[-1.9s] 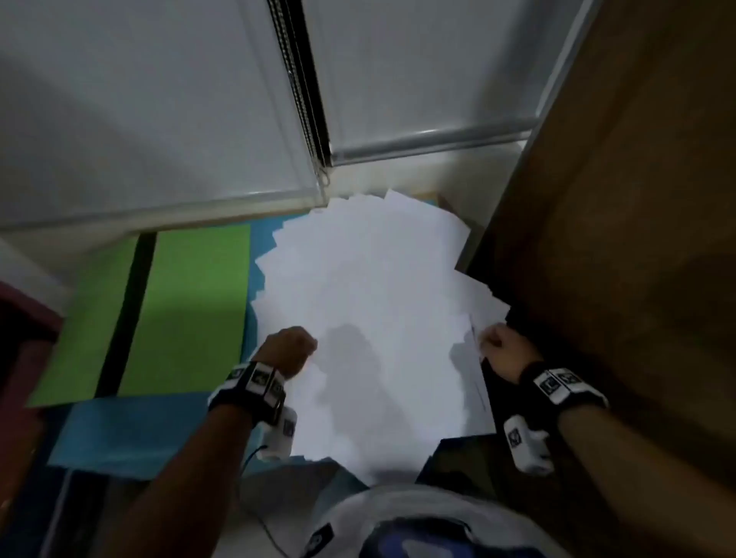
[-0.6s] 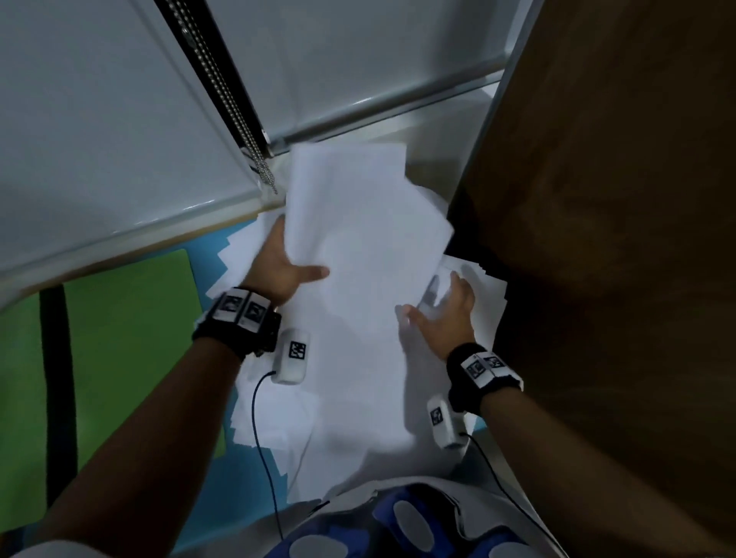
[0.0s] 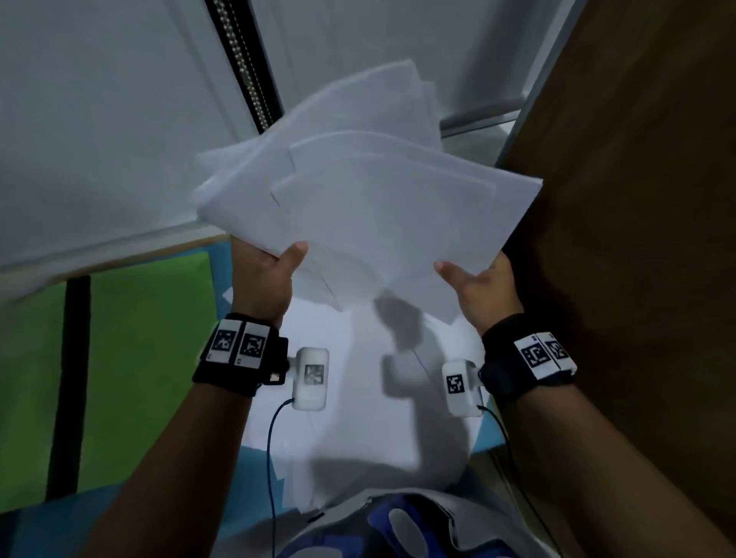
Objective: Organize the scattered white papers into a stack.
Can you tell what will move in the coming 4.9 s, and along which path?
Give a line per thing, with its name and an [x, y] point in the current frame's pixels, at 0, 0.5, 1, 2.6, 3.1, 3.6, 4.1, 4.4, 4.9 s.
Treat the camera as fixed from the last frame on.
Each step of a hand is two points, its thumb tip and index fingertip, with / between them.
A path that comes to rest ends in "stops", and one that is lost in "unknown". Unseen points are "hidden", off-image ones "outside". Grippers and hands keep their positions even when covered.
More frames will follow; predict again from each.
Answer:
stack of white paper sheets: [370, 201] [401, 257] [428, 329] [348, 326] [373, 342] [372, 346] [391, 357] [365, 345] [387, 352]
left hand: [302, 250]/[273, 220] [356, 289]/[341, 258] [306, 372]/[268, 387] [228, 332]/[212, 318] [273, 370]/[259, 349] [274, 344]/[264, 339] [348, 345]/[339, 309] [271, 356]/[254, 339] [327, 363]/[307, 346]
right hand: [438, 266]/[449, 242] [433, 285]/[441, 265] [452, 324]/[455, 316] [432, 334]/[436, 332] [439, 338]/[438, 327] [428, 320]/[453, 323] [438, 332]/[439, 330] [438, 318]/[449, 324] [437, 331]/[445, 334]

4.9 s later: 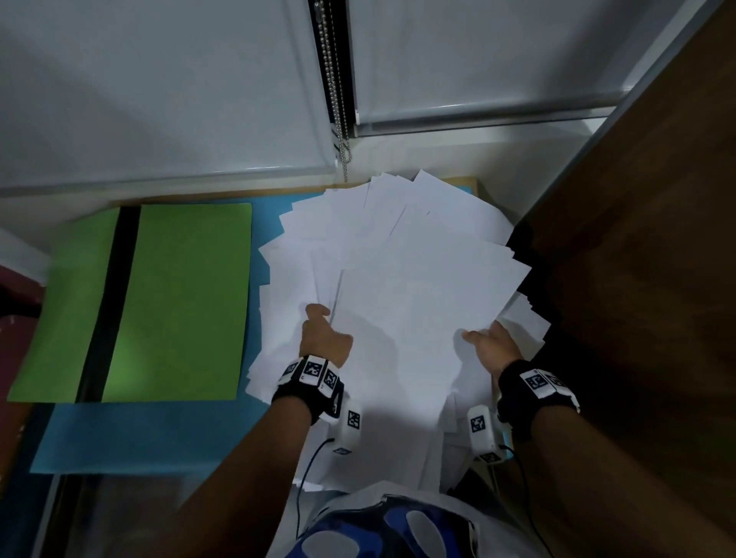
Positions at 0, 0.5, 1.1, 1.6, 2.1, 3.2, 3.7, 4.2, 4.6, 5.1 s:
stack of white paper sheets: [408, 339] [410, 335] [387, 324] [400, 338] [390, 321] [410, 334] [421, 328] [442, 292] [474, 167] [486, 172]
left hand: [346, 337]/[330, 316] [354, 327]/[325, 316] [323, 313]/[310, 284] [325, 333]/[311, 324] [309, 294]/[309, 279] [344, 309]/[332, 285] [358, 310]/[355, 283] [381, 299]/[375, 278] [361, 240]/[337, 262] [375, 239]/[359, 207]
right hand: [463, 330]/[471, 335] [459, 324]/[474, 320] [465, 333]/[464, 328] [468, 337]/[466, 322] [470, 336]/[465, 319] [455, 330]/[468, 312] [455, 339]/[462, 319] [468, 334]/[472, 327] [492, 260]/[494, 275] [513, 271]/[518, 285]

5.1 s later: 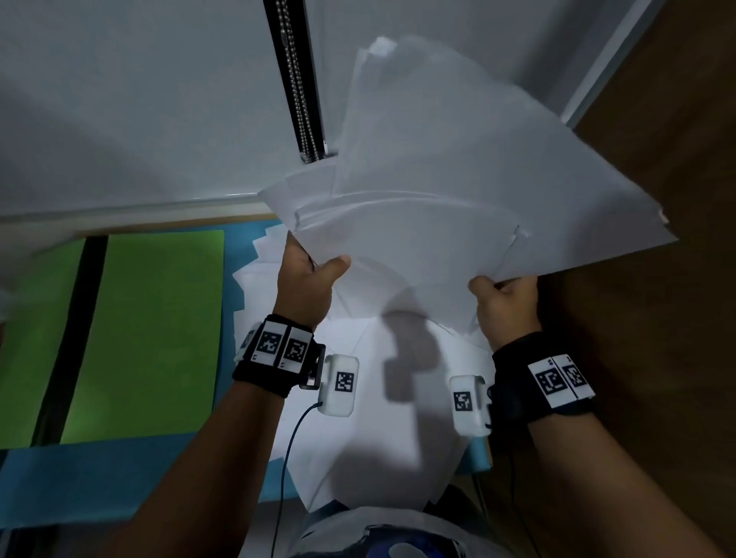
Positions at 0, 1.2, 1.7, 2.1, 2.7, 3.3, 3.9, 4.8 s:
stack of white paper sheets: [443, 196] [521, 208] [481, 305] [478, 294] [421, 351] [430, 362] [434, 361] [441, 375]
left hand: [345, 260]/[329, 230] [316, 350]/[314, 338] [379, 392]/[357, 365] [317, 357]/[299, 348] [201, 304]/[201, 284] [386, 351]/[370, 322] [368, 341]/[357, 317] [376, 301]/[356, 272]
right hand: [474, 284]/[480, 298] [513, 275]/[522, 262] [495, 333]/[506, 334] [491, 326]/[491, 334] [455, 356]/[460, 340] [455, 332]/[454, 332] [462, 366]/[471, 345] [480, 385]/[497, 377]

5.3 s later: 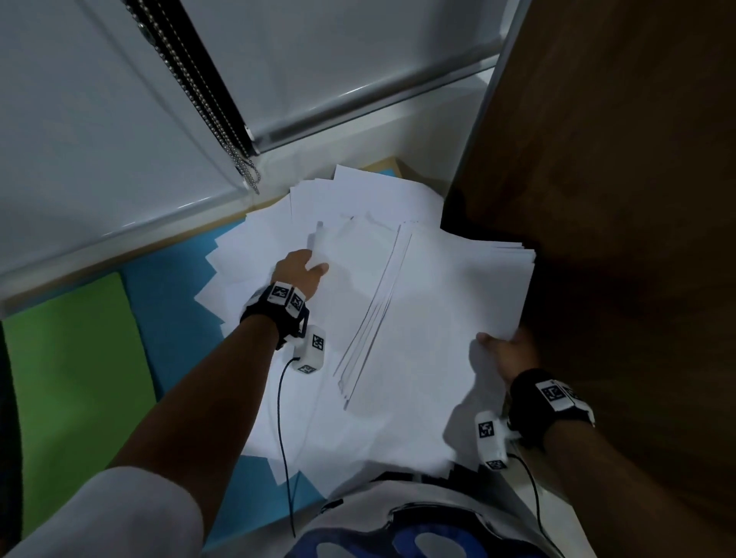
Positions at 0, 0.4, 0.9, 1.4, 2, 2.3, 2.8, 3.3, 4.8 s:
stack of white paper sheets: [439, 339] [434, 343] [418, 341] [433, 360] [372, 344] [387, 344] [400, 342] [400, 345] [396, 349]
left hand: [326, 263]/[312, 258] [347, 287]/[326, 275] [251, 190]/[231, 175] [186, 177]/[151, 209] [279, 326]/[260, 311] [295, 312]/[282, 291] [317, 305]/[312, 284] [287, 346]/[284, 336] [304, 308]/[288, 288]
right hand: [478, 336]/[492, 320] [470, 340]/[480, 322] [462, 332]/[475, 311] [454, 319]/[461, 301] [452, 304]/[453, 295] [459, 288]/[450, 294] [445, 319]/[450, 301] [447, 326]/[455, 299] [425, 317]/[432, 295]

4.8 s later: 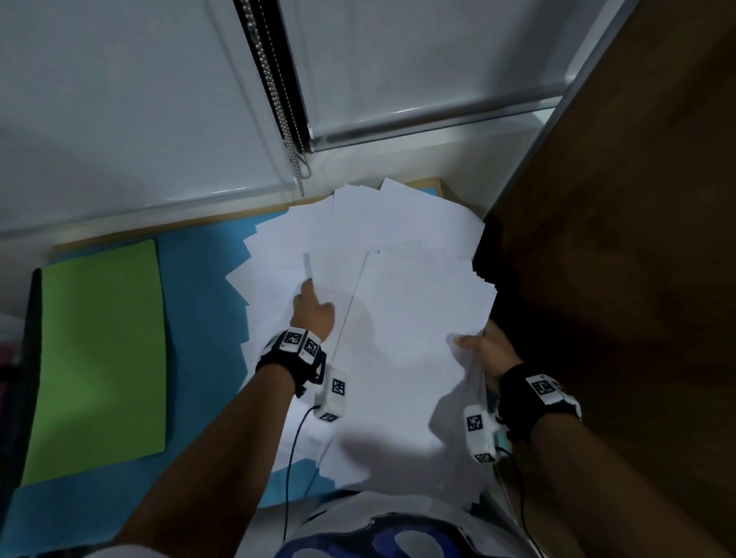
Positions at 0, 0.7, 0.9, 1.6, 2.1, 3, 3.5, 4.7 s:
stack of white paper sheets: [408, 362] [411, 355] [415, 342] [403, 244] [404, 243] [390, 252] [398, 257] [394, 252]
left hand: [327, 305]/[314, 284] [356, 325]/[345, 279] [359, 299]/[352, 287] [333, 274]/[321, 234] [343, 247]/[322, 214] [261, 157]/[291, 171] [316, 184]/[295, 178] [334, 219]/[281, 174]
right hand: [443, 337]/[453, 317] [448, 351]/[453, 325] [454, 351]/[455, 330] [464, 290]/[485, 251] [471, 276]/[497, 235] [449, 282]/[479, 236] [453, 280]/[481, 237] [519, 183]/[511, 221]

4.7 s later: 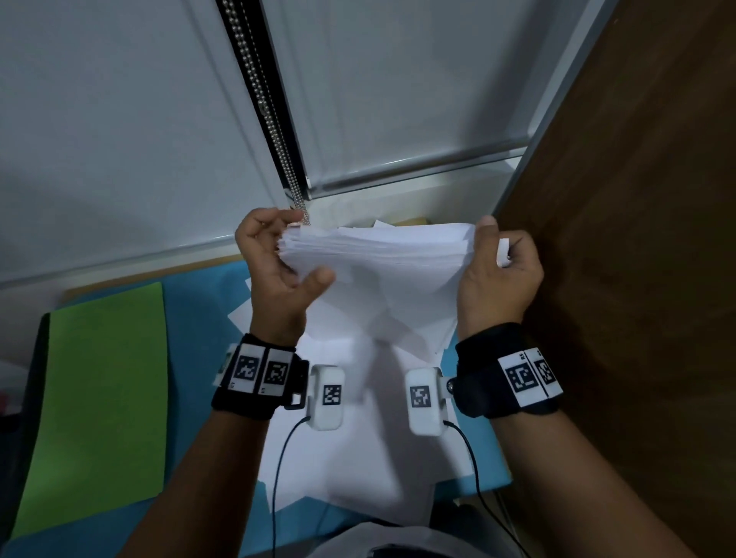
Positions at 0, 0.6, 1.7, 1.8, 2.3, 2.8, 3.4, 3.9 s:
stack of white paper sheets: [385, 282] [384, 263] [425, 385] [422, 387] [418, 384] [416, 379] [401, 383] [396, 379]
left hand: [333, 255]/[286, 219] [342, 263]/[321, 240] [277, 393]/[237, 382] [289, 393]/[258, 388] [262, 416]/[252, 400] [261, 433]/[241, 453] [297, 432]/[270, 439] [319, 401]/[293, 391]
right hand: [488, 221]/[484, 252] [419, 297]/[430, 277] [458, 390]/[467, 370] [458, 388]/[469, 371] [453, 387]/[466, 367] [448, 381]/[464, 359] [436, 374]/[450, 344] [435, 371]/[444, 341]

